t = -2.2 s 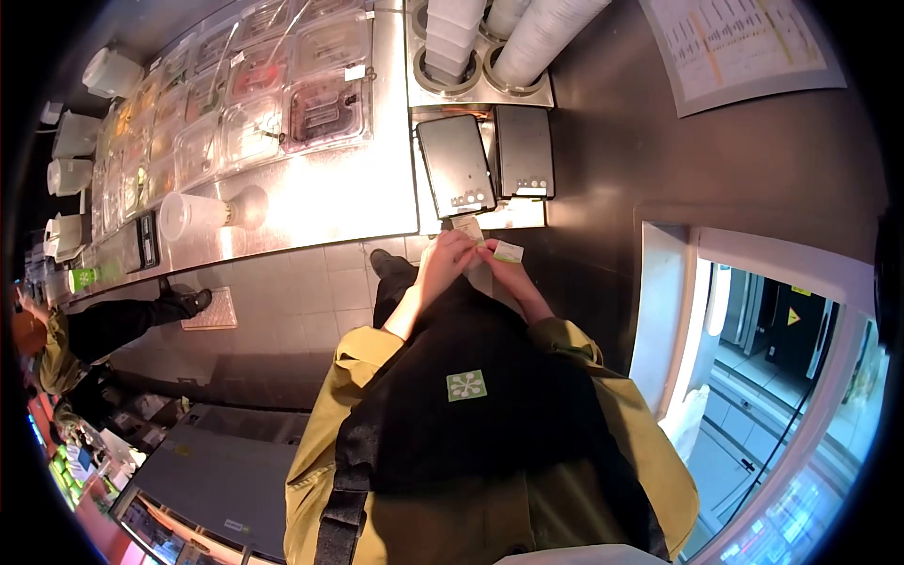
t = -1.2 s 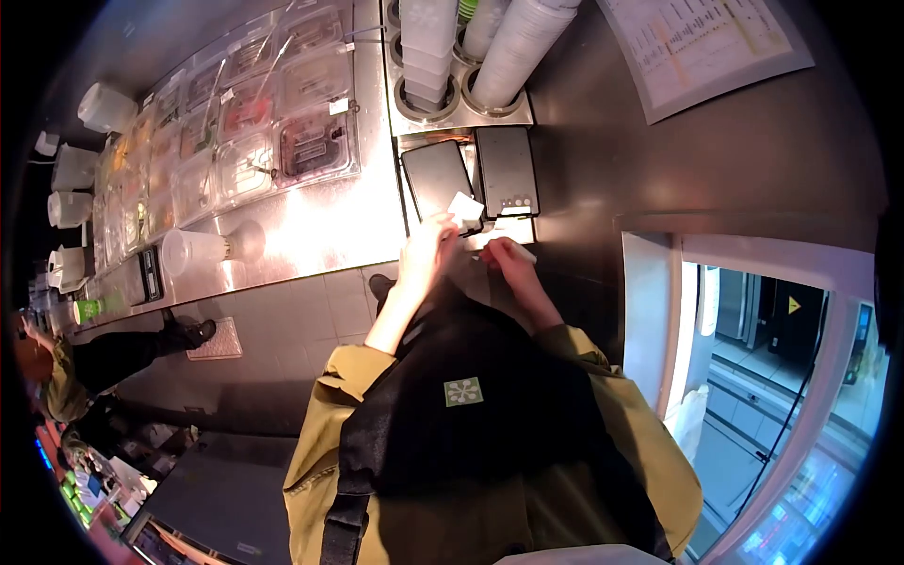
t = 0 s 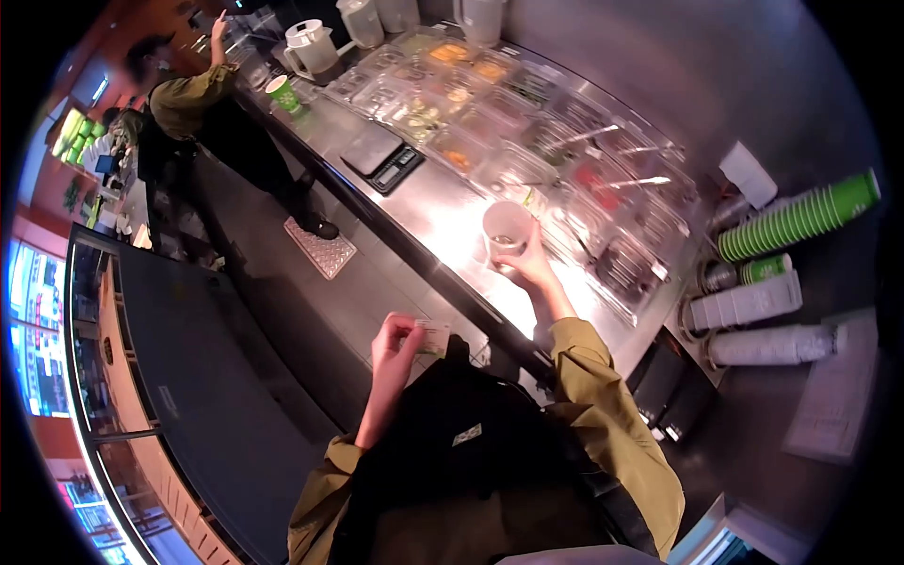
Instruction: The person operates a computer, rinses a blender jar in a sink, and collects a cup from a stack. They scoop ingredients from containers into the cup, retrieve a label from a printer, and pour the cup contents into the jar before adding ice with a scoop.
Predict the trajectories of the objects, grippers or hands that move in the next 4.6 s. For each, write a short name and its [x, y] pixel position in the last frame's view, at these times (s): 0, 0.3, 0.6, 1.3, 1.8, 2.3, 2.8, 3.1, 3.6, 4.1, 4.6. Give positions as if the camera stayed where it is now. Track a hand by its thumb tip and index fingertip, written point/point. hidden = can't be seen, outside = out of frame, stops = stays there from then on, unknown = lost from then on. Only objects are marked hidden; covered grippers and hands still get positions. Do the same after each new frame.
translucent plastic cup: [507, 233] [491, 184] [432, 134] [373, 129] [319, 145] [303, 95] [305, 87] stops
green paper cup: [284, 95] [284, 95] [284, 95] [284, 95] [284, 95] [284, 95] [282, 93] [278, 80] [256, 63] [259, 71] [270, 103]
white and green printed label: [577, 225] [523, 138] [474, 75] [454, 97] [375, 114] [339, 75] [343, 81] [352, 52] [248, 61] hidden hidden
white and green printed label: [432, 336] [384, 259] [405, 187] hidden hidden hidden hidden hidden hidden hidden hidden
left hand: [422, 330]/[419, 330] [376, 258]/[371, 254] [400, 187]/[384, 171] [380, 193]/[347, 160] [341, 199]/[323, 184] [275, 159]/[268, 148] [292, 93]/[271, 96] [272, 82]/[278, 78] [240, 64]/[264, 60] [257, 85]/[261, 72] [258, 111]/[273, 98]
right hand: [499, 257]/[525, 210] [491, 204]/[516, 157] [459, 158]/[464, 113] [376, 213]/[442, 126] [331, 186]/[366, 140] [309, 122]/[328, 95] [312, 112]/[341, 92] [330, 74]/[348, 60] [249, 60]/[252, 60] [261, 52]/[273, 47] [299, 66]/[306, 57]

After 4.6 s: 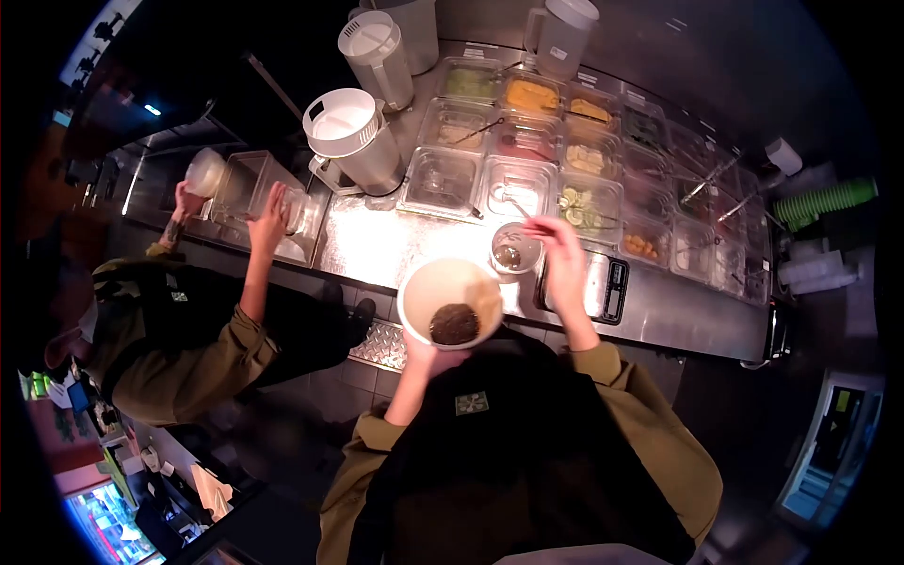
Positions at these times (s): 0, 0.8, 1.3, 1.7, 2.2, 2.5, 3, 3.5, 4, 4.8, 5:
translucent plastic cup: [514, 250] [398, 326] [236, 448] [168, 427] [150, 388] [139, 365] [130, 328] [123, 306] [118, 279] [128, 189] [128, 189]
green paper cup: [451, 305] [317, 421] [235, 505] [181, 461] [151, 392] [147, 365] [135, 334] [126, 310] [114, 256] [108, 185] [108, 172]
left hand: [470, 341]/[433, 288] [335, 436]/[306, 418] [228, 514]/[215, 516] [168, 466]/[163, 464] [134, 406]/[127, 396] [125, 382]/[119, 367] [106, 341]/[105, 329] [95, 316]/[91, 316] [121, 294]/[120, 271] [138, 190]/[131, 197] [142, 196]/[135, 201]
right hand: [543, 238]/[538, 213] [392, 360]/[384, 324] [244, 478]/[227, 457] [173, 448]/[162, 434] [150, 409]/[146, 388] [138, 385]/[136, 364] [130, 347]/[131, 325] [126, 325]/[125, 305] [122, 296]/[127, 275] [153, 232]/[158, 227] [168, 230]/[174, 227]

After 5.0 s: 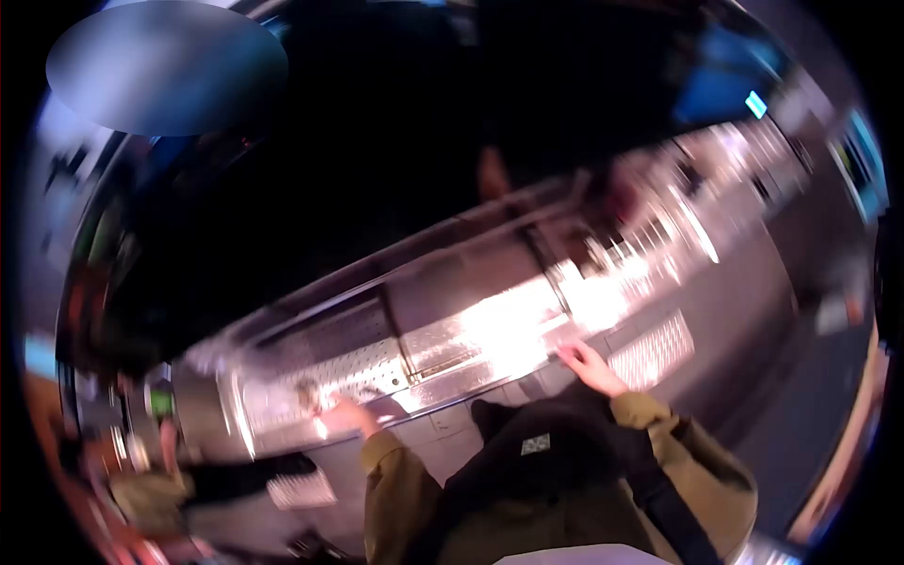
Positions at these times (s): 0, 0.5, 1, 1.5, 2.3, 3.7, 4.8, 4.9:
clear square blender jar: [621, 191] [621, 191] [633, 176] [627, 173] [619, 179] [630, 180] [349, 377] [332, 388]
left hand: [331, 392]/[316, 409] [657, 237]/[636, 216] [664, 207]/[645, 212] [657, 207]/[636, 204] [651, 208]/[643, 205] [658, 209]/[654, 205] [378, 424]/[373, 431] [356, 432]/[353, 439]
right hand: [564, 357]/[562, 349] [672, 292]/[665, 292] [684, 295]/[679, 297] [682, 295]/[676, 298] [863, 230]/[859, 215] [876, 245]/[870, 230] [523, 313]/[515, 325] [515, 315]/[505, 328]

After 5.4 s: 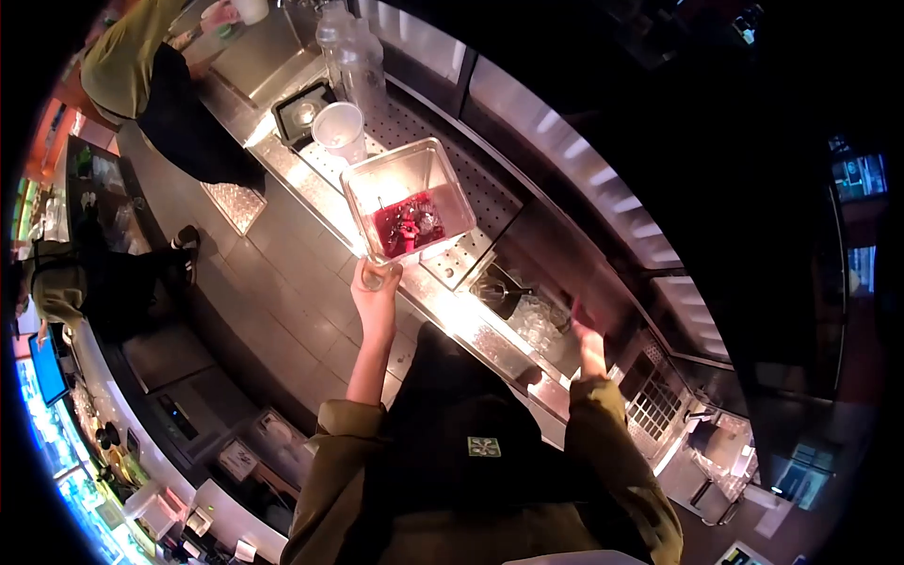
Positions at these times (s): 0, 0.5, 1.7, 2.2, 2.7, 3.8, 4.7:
clear square blender jar: [408, 202] [403, 204] [402, 226] [411, 232] [411, 232] [401, 237] [411, 212]
metal ice scoop: hidden hidden [530, 269] [567, 348] [591, 370] [519, 260] [557, 234]
left hand: [399, 266]/[387, 278] [401, 271]/[392, 281] [410, 273]/[397, 270] [430, 394]/[420, 381] [389, 442]/[380, 431] [396, 282]/[391, 281] [412, 281]/[390, 271]
right hand: [600, 303]/[592, 294] [521, 282]/[517, 275] [536, 277]/[539, 274] [574, 365]/[574, 360] [588, 389]/[587, 384] [529, 281]/[524, 282] [606, 286]/[595, 279]

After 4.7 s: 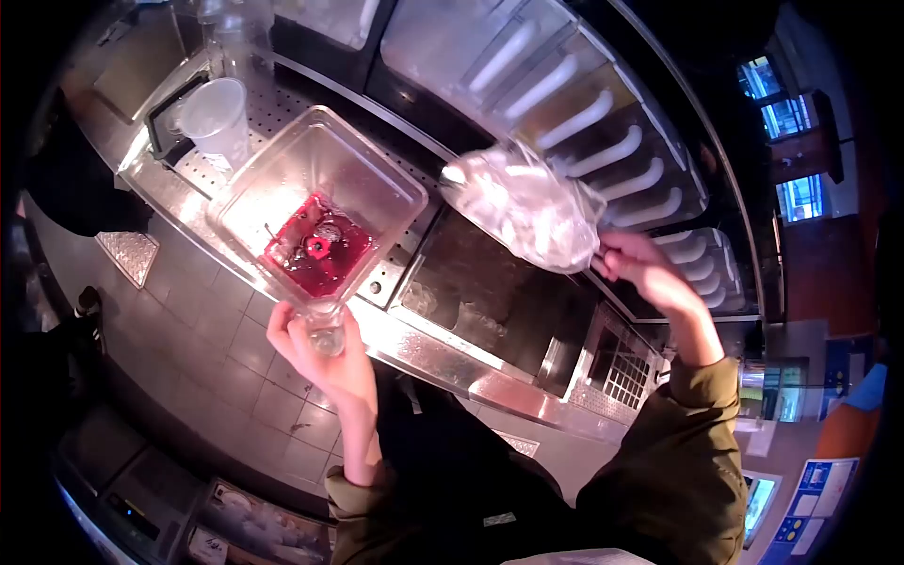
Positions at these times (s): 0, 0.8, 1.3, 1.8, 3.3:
clear square blender jar: [319, 212] [307, 185] [363, 247] hidden [337, 208]
metal ice scoop: [525, 208] [557, 220] [494, 289] [447, 252] [476, 276]
left hand: [339, 308]/[306, 301] [347, 262]/[330, 294] [364, 244]/[343, 249] [395, 250]/[384, 277] [367, 242]/[343, 278]
right hand: [604, 262]/[585, 257] [628, 276]/[607, 281] [529, 296]/[527, 306] [466, 264]/[466, 262] [504, 302]/[497, 305]

